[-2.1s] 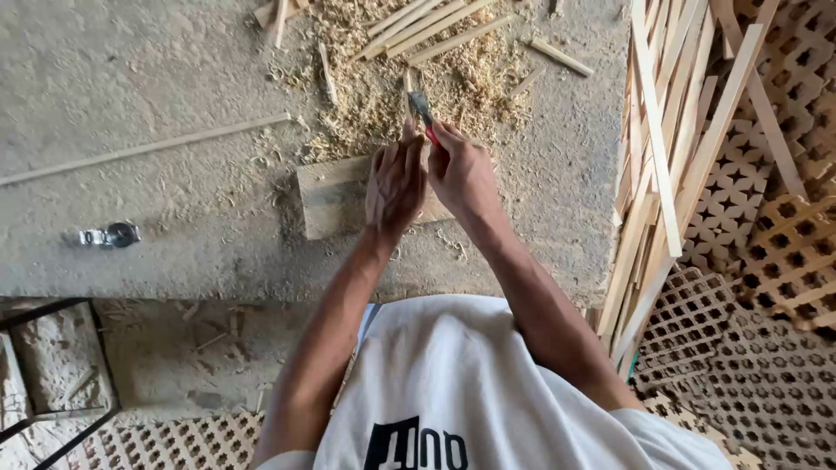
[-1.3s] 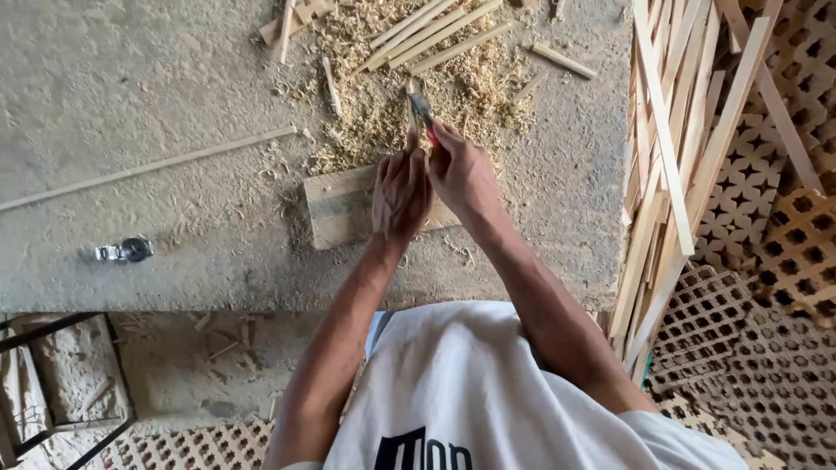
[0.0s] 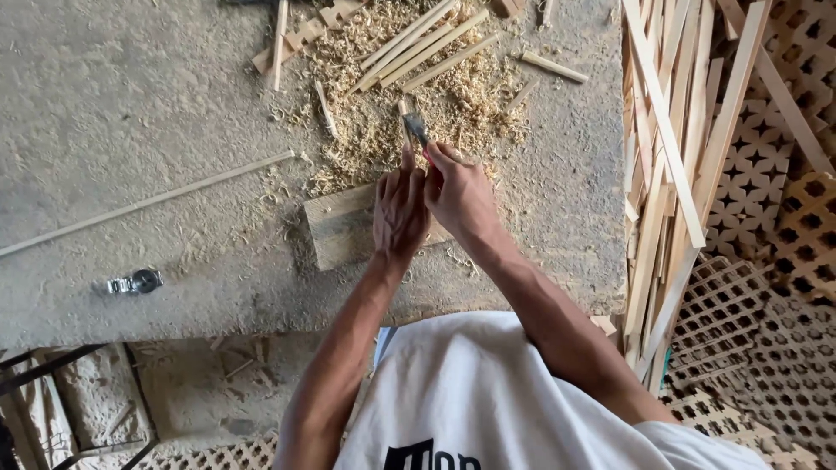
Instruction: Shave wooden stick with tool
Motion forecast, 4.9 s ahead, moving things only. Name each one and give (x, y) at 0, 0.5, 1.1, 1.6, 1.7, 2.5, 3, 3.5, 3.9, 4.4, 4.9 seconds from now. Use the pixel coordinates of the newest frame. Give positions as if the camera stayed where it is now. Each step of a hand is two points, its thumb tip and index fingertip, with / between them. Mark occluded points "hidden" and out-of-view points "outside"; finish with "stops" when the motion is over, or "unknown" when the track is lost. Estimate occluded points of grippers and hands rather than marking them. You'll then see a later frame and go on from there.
red-handled carving knife: (427, 150) (423, 131) (426, 150) (430, 152) (428, 150) (430, 150) (432, 155) (423, 135) (427, 149) (423, 152) (422, 142)
right hand: (432, 178)/(422, 152) (425, 153)/(415, 127) (434, 170)/(423, 147) (438, 171)/(428, 148) (438, 172)/(426, 148) (436, 170)/(425, 148) (438, 173)/(424, 151) (432, 156)/(416, 137) (431, 166)/(419, 155) (429, 169)/(419, 152) (427, 162)/(417, 142)

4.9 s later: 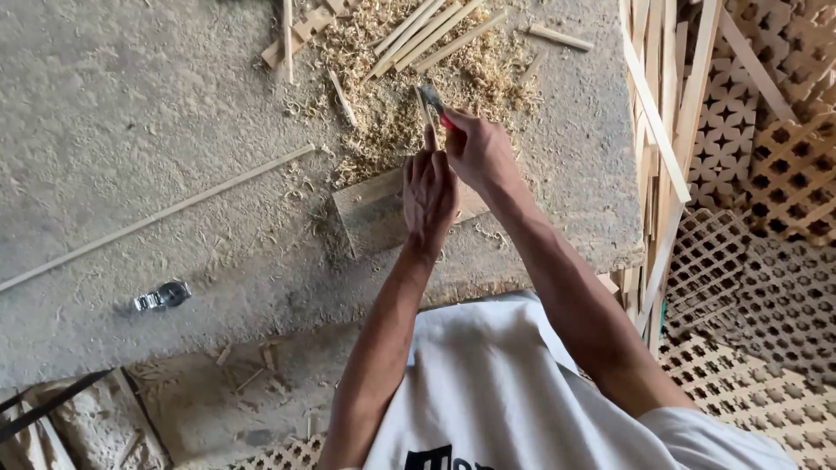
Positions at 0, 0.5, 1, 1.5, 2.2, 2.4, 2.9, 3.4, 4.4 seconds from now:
red-handled carving knife: (445, 121) (448, 126) (449, 129) (448, 122) (491, 150) (503, 158) (499, 151) (459, 137) (446, 126)
left hand: (447, 169)/(447, 171) (448, 165)/(447, 168) (446, 166)/(444, 167) (442, 170)/(438, 158) (448, 157)/(435, 142) (444, 158)/(438, 147) (456, 167)/(448, 153) stops
right hand: (453, 141)/(440, 121) (456, 140)/(443, 120) (458, 147)/(445, 126) (456, 141)/(441, 124) (497, 174)/(485, 147) (513, 193)/(509, 156) (512, 183)/(506, 147) (466, 161)/(456, 129) (453, 150)/(443, 125)

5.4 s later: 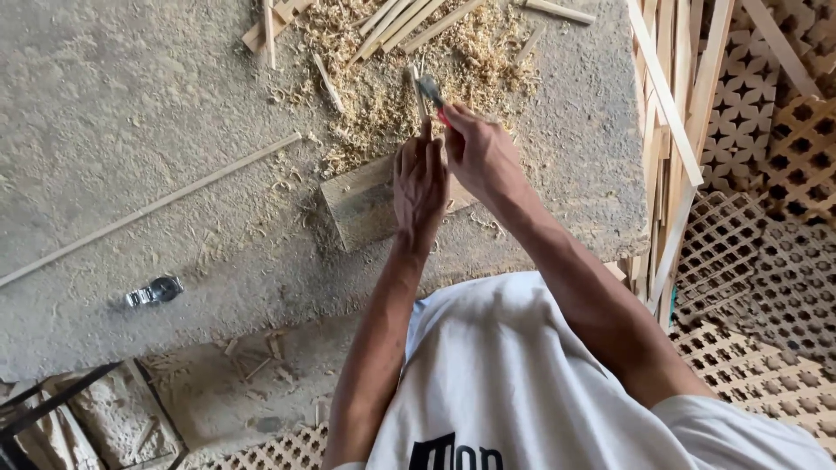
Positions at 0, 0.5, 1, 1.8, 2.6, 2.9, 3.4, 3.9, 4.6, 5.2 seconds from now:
red-handled carving knife: (441, 114) (440, 116) (442, 110) (467, 166) (472, 165) stops
short thin wooden stick: (422, 114) (425, 121) (427, 124) (424, 128) (420, 137) (408, 126) (358, 132) (358, 132) (374, 122) (395, 134)
left hand: (435, 158)/(438, 150) (444, 156)/(440, 152) (445, 156)/(435, 131) (435, 157)/(427, 147) (431, 160)/(415, 143) (403, 177)/(350, 164) (500, 366)/(451, 334) (320, 303)/(362, 173) (376, 156)/(360, 139) (397, 172)/(389, 150)
right hand: (451, 138)/(436, 117) (447, 134)/(435, 111) (448, 112)/(438, 114) (476, 200)/(474, 159) (507, 191)/(500, 160) (504, 192)/(467, 182) (500, 432)/(462, 351) (432, 285)/(410, 188) (482, 192)/(474, 149) (489, 200)/(471, 157)

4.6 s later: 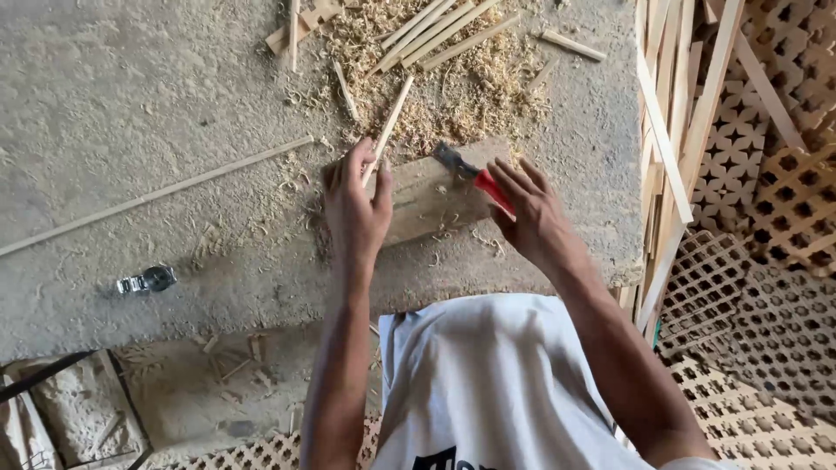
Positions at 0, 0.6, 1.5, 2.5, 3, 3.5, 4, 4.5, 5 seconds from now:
red-handled carving knife: (481, 179) (482, 183) (444, 148) (443, 146) (444, 155) (443, 165) (443, 150) stops
short thin wooden stick: (388, 129) (406, 143) (418, 146) stops
left hand: (388, 162)/(373, 144) (405, 180)/(398, 158) (425, 185)/(419, 160) (421, 189)/(419, 164) (422, 189)/(422, 164) (426, 187)/(425, 162) (423, 188)/(423, 165) (422, 187)/(422, 161) (416, 185)/(417, 161)
right hand: (487, 207)/(483, 165) (493, 216)/(479, 173) (447, 166)/(430, 144) (447, 163)/(429, 150) (448, 169)/(433, 154) (442, 175)/(429, 157) (446, 165)/(429, 147) (437, 160)/(427, 146) (445, 162)/(427, 146)

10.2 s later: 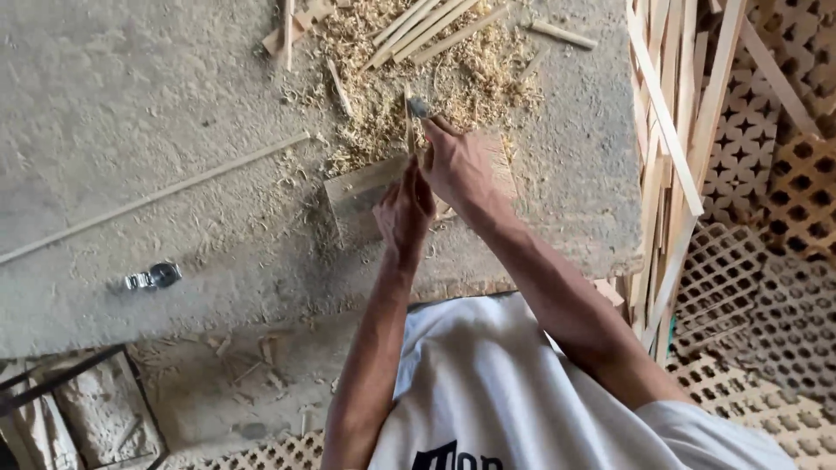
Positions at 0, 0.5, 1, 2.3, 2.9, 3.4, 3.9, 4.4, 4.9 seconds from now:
left hand: (420, 175)/(421, 159) (418, 179)/(418, 161) (417, 175)/(416, 159) (429, 183)/(430, 168) (429, 183)/(430, 169) (426, 178)/(424, 164) (425, 179)/(424, 167) (425, 184)/(426, 171) (426, 183)/(428, 184)

